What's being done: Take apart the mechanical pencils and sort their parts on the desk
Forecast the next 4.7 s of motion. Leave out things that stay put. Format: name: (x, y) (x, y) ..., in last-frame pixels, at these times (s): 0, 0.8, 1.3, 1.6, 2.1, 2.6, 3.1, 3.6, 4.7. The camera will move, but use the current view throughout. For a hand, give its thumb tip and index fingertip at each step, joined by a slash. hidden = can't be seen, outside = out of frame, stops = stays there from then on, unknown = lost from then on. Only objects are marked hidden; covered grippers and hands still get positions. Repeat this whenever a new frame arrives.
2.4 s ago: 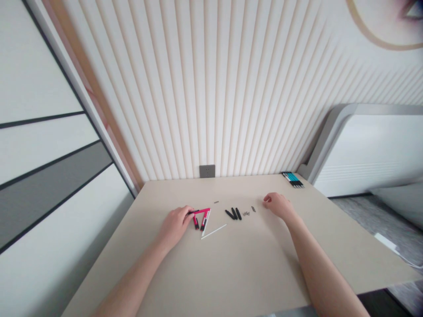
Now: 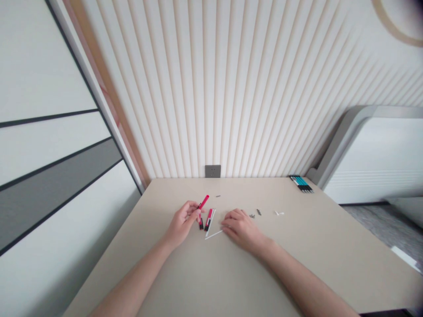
pink pen barrel with black clip: (202, 203) (205, 207) (208, 211) (205, 209) (205, 208) (206, 208) (205, 208) (210, 215) (210, 216)
thin white refill tube: (217, 233) (230, 206) (228, 211) (229, 207) (228, 207) (229, 206) (229, 207) (226, 214) (227, 214)
left hand: (199, 210)/(201, 210) (197, 211)/(198, 211) (200, 215)/(201, 213) (198, 213)/(199, 213) (198, 213)/(199, 212) (198, 213)/(200, 212) (198, 212)/(199, 212) (202, 217)/(203, 215) (202, 219)/(207, 217)
right hand: (225, 228)/(222, 228) (240, 207)/(240, 210) (235, 211)/(235, 214) (239, 207)/(238, 210) (239, 207)/(238, 211) (239, 206)/(238, 210) (240, 206)/(238, 210) (233, 215)/(231, 216) (233, 214)/(232, 215)

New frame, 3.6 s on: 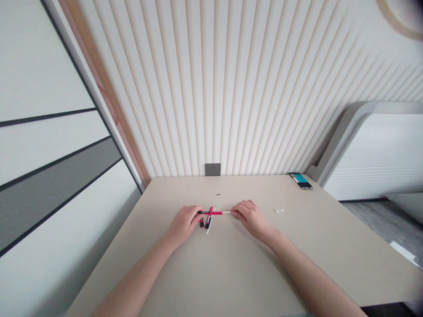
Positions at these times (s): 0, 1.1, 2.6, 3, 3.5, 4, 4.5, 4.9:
pink pen barrel with black clip: (210, 213) (210, 214) (208, 214) (206, 211) (201, 205) (200, 204) (204, 206) (210, 215)
left hand: (203, 215)/(204, 214) (203, 217)/(208, 215) (203, 215)/(205, 215) (201, 212)/(203, 211) (197, 208)/(198, 208) (195, 206)/(196, 205) (198, 209)/(200, 208) (205, 217)/(208, 216)
right hand: (234, 213)/(231, 214) (233, 212)/(233, 213) (231, 215)/(228, 218) (232, 217)/(228, 220) (237, 215)/(236, 220) (236, 217)/(236, 222) (236, 210)/(232, 211) (234, 214)/(229, 214)

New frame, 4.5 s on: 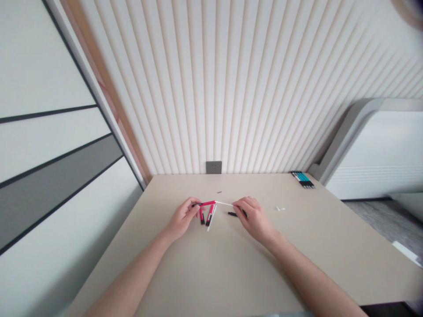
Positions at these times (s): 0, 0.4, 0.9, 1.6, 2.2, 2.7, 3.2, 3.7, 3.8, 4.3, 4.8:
pink pen barrel with black clip: (204, 203) (211, 212) (211, 213) (201, 212) (204, 212) (213, 219) (211, 219) (210, 209) (211, 209) (215, 214) (196, 196)
thin white refill tube: (227, 204) (226, 211) (226, 214) (226, 212) (225, 218) (226, 221) (227, 224) (227, 227) (227, 227) (227, 227) (224, 224)
left hand: (199, 206)/(201, 205) (206, 214)/(209, 213) (206, 216)/(209, 213) (200, 212)/(206, 207) (202, 214)/(207, 210) (208, 220)/(211, 218) (207, 218)/(209, 213) (203, 211)/(202, 209) (204, 212)/(203, 211) (210, 218)/(211, 214) (195, 202)/(198, 201)
right hand: (236, 208)/(232, 209) (234, 211)/(229, 211) (233, 215)/(231, 215) (235, 214)/(232, 215) (232, 219)/(233, 222) (224, 221)/(219, 213) (219, 230)/(215, 230) (229, 212)/(227, 211) (230, 211)/(228, 211) (227, 213)/(228, 214) (227, 228)/(227, 229)

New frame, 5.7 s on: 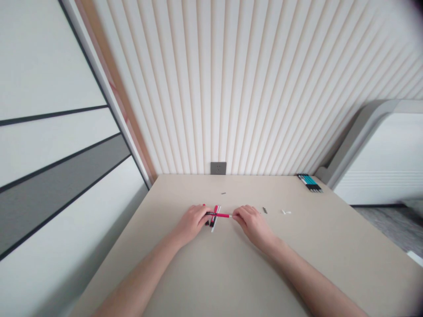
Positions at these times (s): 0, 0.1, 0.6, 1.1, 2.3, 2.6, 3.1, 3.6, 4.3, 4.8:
pink pen barrel with black clip: (218, 215) (219, 216) (214, 210) (215, 215) (210, 205) stops
thin white refill tube: (231, 217) (232, 217) (230, 211) (231, 214) (227, 203) stops
small metal spring: (223, 193) (223, 193) (223, 193) (223, 193) (223, 193) (223, 193) (223, 193) (235, 194) (241, 204) (240, 205)
left hand: (211, 217)/(214, 215) (212, 218)/(215, 216) (208, 213)/(209, 211) (209, 218)/(211, 216) (205, 208)/(206, 208) stops
right hand: (234, 216)/(234, 219) (232, 218)/(231, 218) (238, 212)/(236, 216) (238, 214)/(237, 218) (267, 199)/(265, 201) (267, 200)/(266, 201) (233, 197)/(232, 190) (237, 195)/(236, 193) (245, 206)/(240, 206) (245, 206)/(240, 207)

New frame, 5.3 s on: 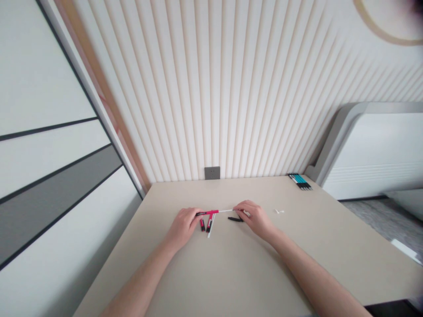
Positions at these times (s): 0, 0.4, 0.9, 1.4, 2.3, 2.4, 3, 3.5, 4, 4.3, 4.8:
small metal spring: (232, 210) hidden hidden hidden hidden hidden (227, 207) (224, 206) (226, 209) stops
black pen grip section: (234, 219) (234, 219) (234, 219) (234, 219) (234, 219) (234, 219) (234, 219) (235, 212) stops
right hand: (238, 211)/(233, 212) (234, 215)/(229, 211) (232, 217)/(227, 210) (232, 217)/(227, 218) (230, 221)/(226, 222) (231, 220)/(226, 220) (237, 211)/(231, 205) (235, 214)/(233, 213) (237, 211)/(235, 209) (238, 210)/(236, 209) (236, 213)/(234, 211)

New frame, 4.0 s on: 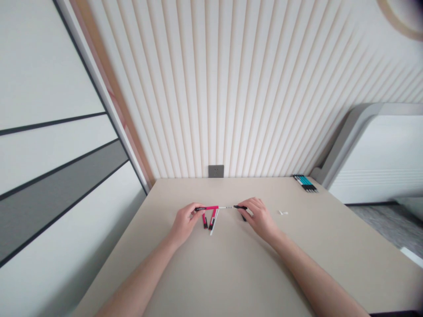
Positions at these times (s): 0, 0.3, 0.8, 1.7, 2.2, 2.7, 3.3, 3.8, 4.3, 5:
pink pen barrel with black clip: (207, 208) (207, 208) (207, 208) (215, 218) (214, 216) (213, 214) (213, 216) (214, 214) (214, 215) (211, 211)
black pen grip section: (240, 207) (241, 207) (239, 209) (233, 218) (232, 215) (231, 213) (232, 215) (233, 214) (233, 214) (228, 218)
left hand: (204, 211)/(205, 209) (203, 211)/(205, 209) (204, 211)/(206, 210) (212, 221)/(212, 222) (210, 218)/(211, 217) (209, 218)/(210, 217) (210, 219)/(210, 217) (208, 217)/(210, 214) (209, 218)/(210, 217) (204, 211)/(203, 203)
right hand: (240, 210)/(238, 208) (241, 209)/(239, 207) (239, 212)/(236, 210) (232, 221)/(229, 220) (232, 221)/(228, 210) (233, 219)/(231, 210) (235, 217)/(233, 218) (237, 215)/(234, 216) (236, 216)/(233, 217) (230, 223)/(228, 223)

